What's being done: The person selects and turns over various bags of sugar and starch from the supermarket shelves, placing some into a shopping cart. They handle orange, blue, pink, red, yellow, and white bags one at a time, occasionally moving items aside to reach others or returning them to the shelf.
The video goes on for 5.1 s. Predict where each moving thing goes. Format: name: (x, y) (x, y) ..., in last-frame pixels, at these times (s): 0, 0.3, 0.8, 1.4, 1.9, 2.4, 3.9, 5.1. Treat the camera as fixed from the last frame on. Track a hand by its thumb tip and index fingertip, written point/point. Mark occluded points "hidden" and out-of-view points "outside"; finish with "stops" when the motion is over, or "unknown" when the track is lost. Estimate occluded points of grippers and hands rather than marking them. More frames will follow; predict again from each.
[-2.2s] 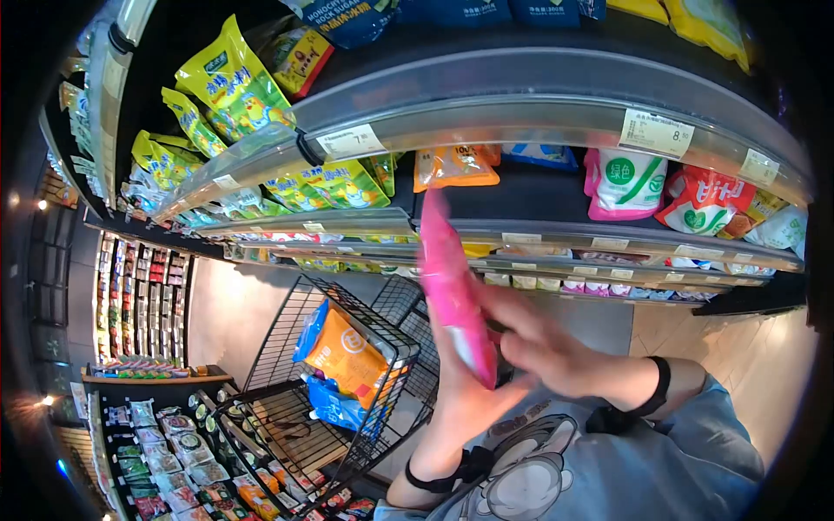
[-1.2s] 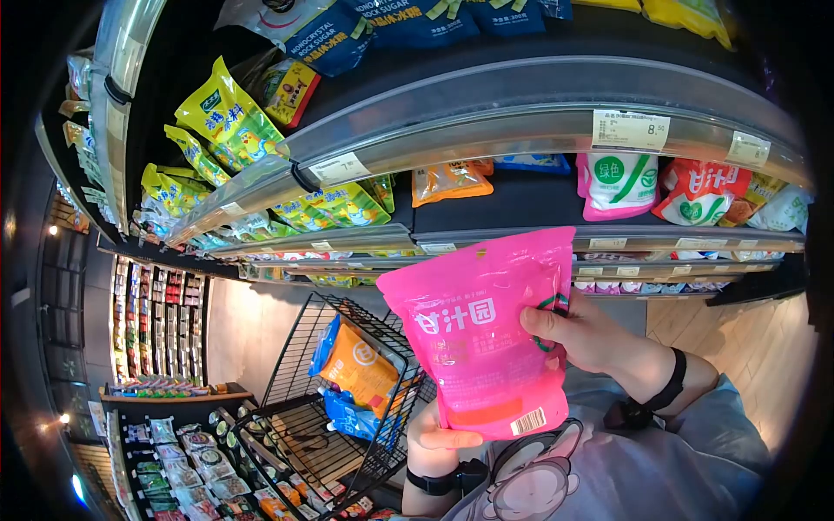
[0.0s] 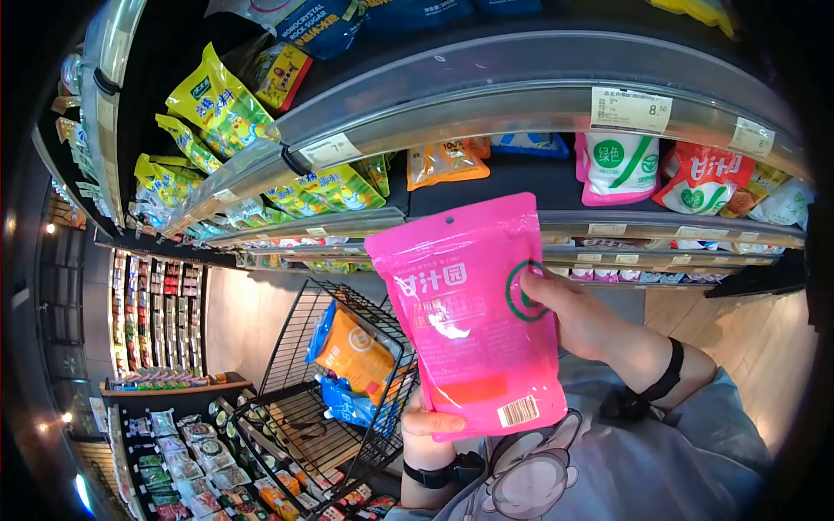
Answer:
pink sugar bag: (474, 319) (460, 314) (473, 303) (447, 306) (443, 309) (412, 321) (340, 399) (340, 399)
pink sugar bag: (619, 164) (619, 164) (619, 164) (619, 164) (619, 164) (619, 164) (619, 164) (460, 329)
left hand: (452, 435)/(466, 367) (446, 435)/(450, 358) (447, 412)/(463, 344) (441, 414)/(459, 344) (435, 418)/(456, 346) (408, 417)/(426, 349) (376, 334)/(363, 316) (522, 317)/(481, 272)
right hand: (525, 273)/(494, 274) (512, 313)/(487, 293) (517, 276)/(499, 271) (499, 312)/(482, 278) (491, 317)/(474, 288) (454, 325)/(442, 296) (569, 197)/(578, 167) (525, 323)/(525, 309)

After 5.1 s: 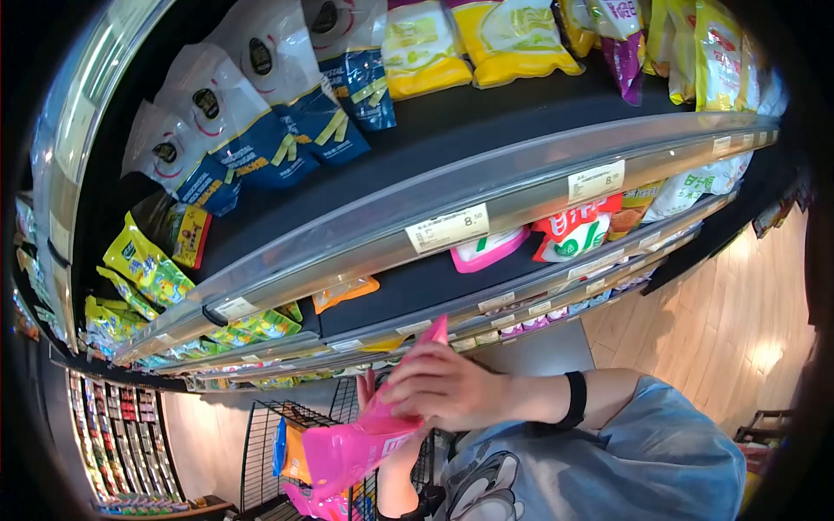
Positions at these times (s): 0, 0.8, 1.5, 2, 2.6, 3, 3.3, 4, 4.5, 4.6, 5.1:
pink sugar bag: (369, 430) (365, 413) (335, 417) (351, 408) (360, 395) (364, 396) (361, 394) (309, 438) (289, 499) (292, 510) (320, 503)
left hand: (424, 407)/(379, 379) (376, 448)/(370, 428) (374, 469)/(361, 432) (369, 444)/(345, 421) (374, 448)/(361, 422) (405, 462)/(390, 436) (400, 459)/(386, 433) (343, 480)/(336, 465) (300, 518)/(302, 512) (297, 520)/(300, 514) (319, 498)/(318, 502)
right hand: (415, 416)/(405, 407) (384, 433)/(376, 419) (368, 412)/(363, 373) (389, 438)/(373, 409) (394, 416)/(380, 398) (392, 407)/(381, 395) (387, 409)/(375, 393) (328, 476)/(313, 447) (297, 490)/(293, 464) (307, 477)/(308, 467) (353, 379)/(352, 371)

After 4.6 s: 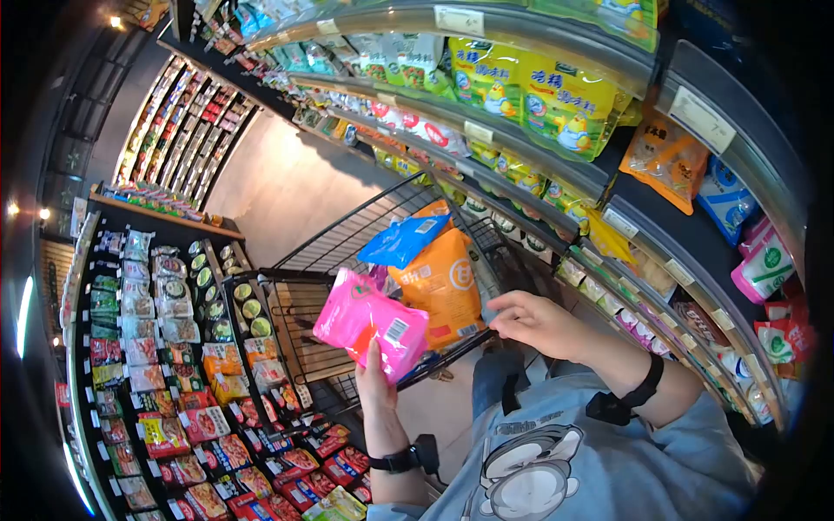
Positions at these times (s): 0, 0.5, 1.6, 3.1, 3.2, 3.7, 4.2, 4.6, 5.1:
pink sugar bag: (373, 324) (410, 336) (420, 339) (420, 339) (420, 339) (420, 339) (420, 339) hidden hidden
pink sugar bag: (765, 263) (765, 263) (764, 281) (666, 311) (685, 319) (688, 330) (675, 330) (385, 315) (461, 311)
left hand: (372, 343)/(377, 335) (420, 332)/(407, 332) (616, 333)/(617, 327) (653, 392)/(652, 325) (660, 397)/(660, 327) (653, 351)/(657, 325) (627, 340)/(642, 320) (398, 325)/(388, 310) (478, 312)/(440, 298)
right hand: (499, 326)/(493, 308) (680, 283)/(674, 271) (775, 273)/(779, 261) (715, 339)/(729, 301) (708, 338)/(710, 294) (704, 342)/(687, 316) (692, 339)/(683, 305) (681, 331)/(669, 317) (777, 340)/(785, 331)

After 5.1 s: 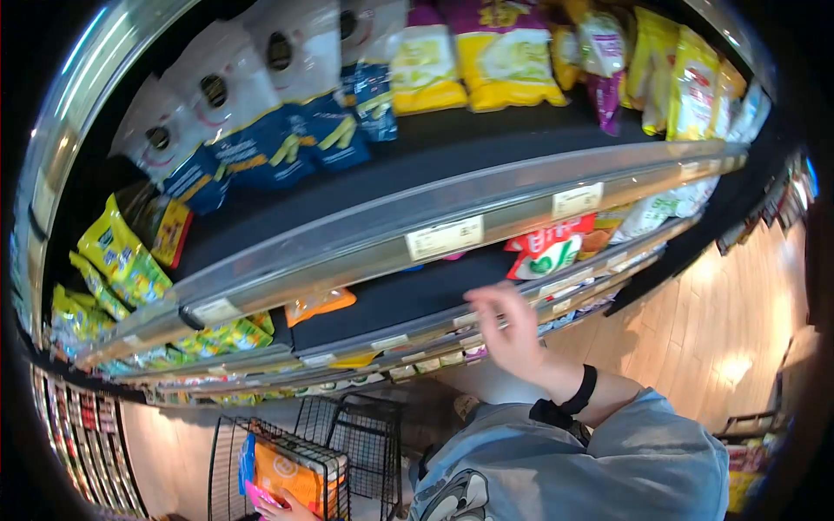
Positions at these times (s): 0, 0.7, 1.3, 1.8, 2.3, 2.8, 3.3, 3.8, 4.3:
pink sugar bag: (265, 499) (275, 510) (284, 520) stops
red spouted sugar pouch: (549, 249) (498, 292) (374, 395) (358, 399) (284, 433) (347, 425) (356, 423) (356, 422) (264, 491)
left hand: (282, 491)/(257, 497) (366, 421)/(358, 406) (399, 450)/(379, 424) (358, 438)/(343, 420) (365, 456)/(328, 426) (387, 489)/(370, 433) (385, 496)/(381, 433) (380, 495)/(379, 434) outside/(278, 491)
right hand: (481, 306)/(476, 294) (523, 300)/(531, 283) (398, 395)/(384, 372) (385, 404)/(368, 408) (385, 469)/(336, 425) (370, 406)/(358, 396) (375, 394)/(365, 393) (374, 395)/(364, 392) (361, 412)/(354, 413)

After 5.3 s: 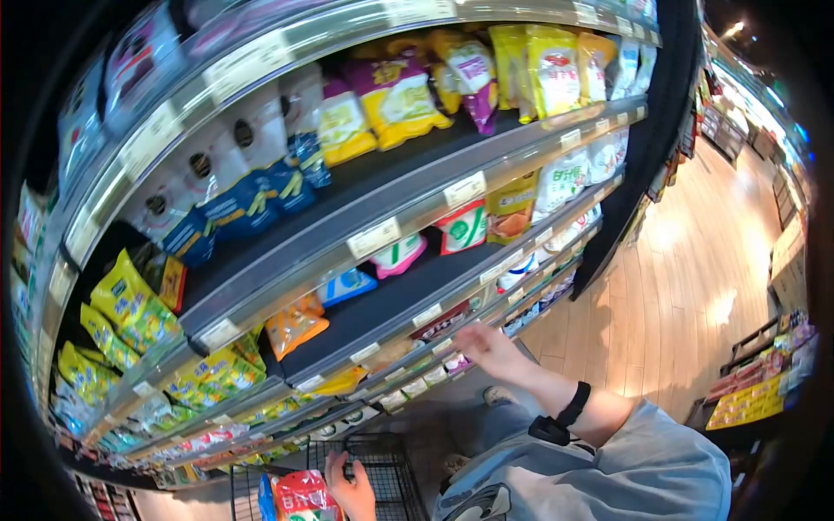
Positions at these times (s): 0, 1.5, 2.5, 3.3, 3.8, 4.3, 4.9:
yellow brown sugar bag: (511, 208) (515, 223) (530, 240) (456, 333) (459, 364) (465, 360) (467, 358)
left hand: (359, 463)/(346, 457) (484, 263)/(442, 238) (456, 243)/(428, 239) (476, 349)/(432, 353) (537, 374)/(483, 352) (550, 375)/(497, 343) (548, 381)/(498, 351)
right hand: (463, 349)/(461, 337) (540, 223)/(535, 208) (554, 219)/(550, 209) (532, 335)/(516, 313) (542, 334)/(487, 321) (540, 328)/(489, 328) (545, 331)/(490, 328)

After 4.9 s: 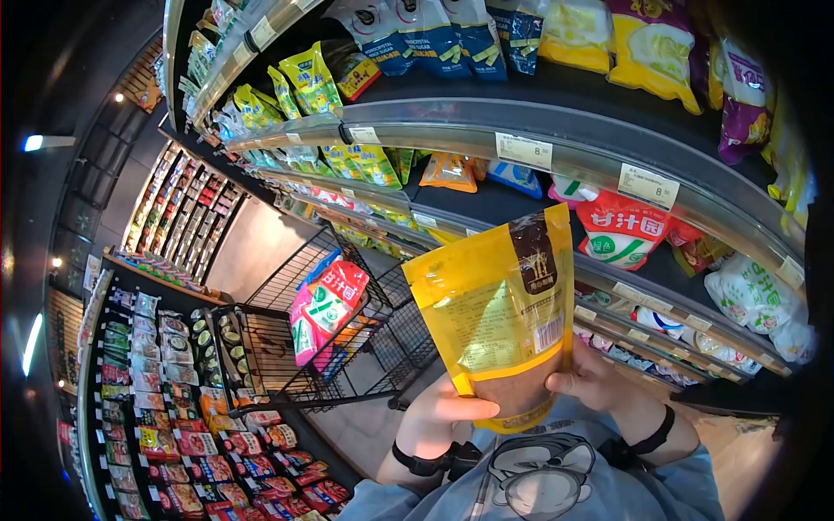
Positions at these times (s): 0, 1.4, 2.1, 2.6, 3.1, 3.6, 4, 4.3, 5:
red spouted sugar pouch: (620, 231) (620, 231) (620, 231) (620, 231) (620, 231) (620, 231) (592, 260) (610, 284) (533, 283)
yellow brown sugar bag: (498, 320) (453, 318) (327, 319) (251, 344) hidden hidden hidden hidden hidden
left hand: (491, 412)/(512, 346) (454, 400)/(471, 341) (326, 348)/(341, 338) (270, 355)/(266, 361) unknown
right hand: (549, 385)/(537, 324) (502, 372)/(490, 323) (342, 318)/(347, 318) (337, 321)/(342, 323) unknown

